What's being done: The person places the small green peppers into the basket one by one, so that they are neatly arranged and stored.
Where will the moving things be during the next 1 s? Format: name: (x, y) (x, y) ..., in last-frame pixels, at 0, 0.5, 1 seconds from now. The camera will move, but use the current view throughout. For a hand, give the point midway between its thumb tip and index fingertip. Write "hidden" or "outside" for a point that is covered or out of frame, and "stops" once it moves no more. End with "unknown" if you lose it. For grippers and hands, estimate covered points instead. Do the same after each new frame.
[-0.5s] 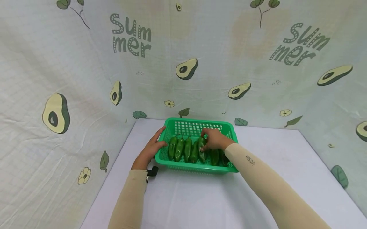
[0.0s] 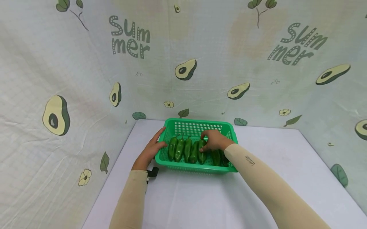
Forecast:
right hand: (202, 146) (203, 144) (209, 140)

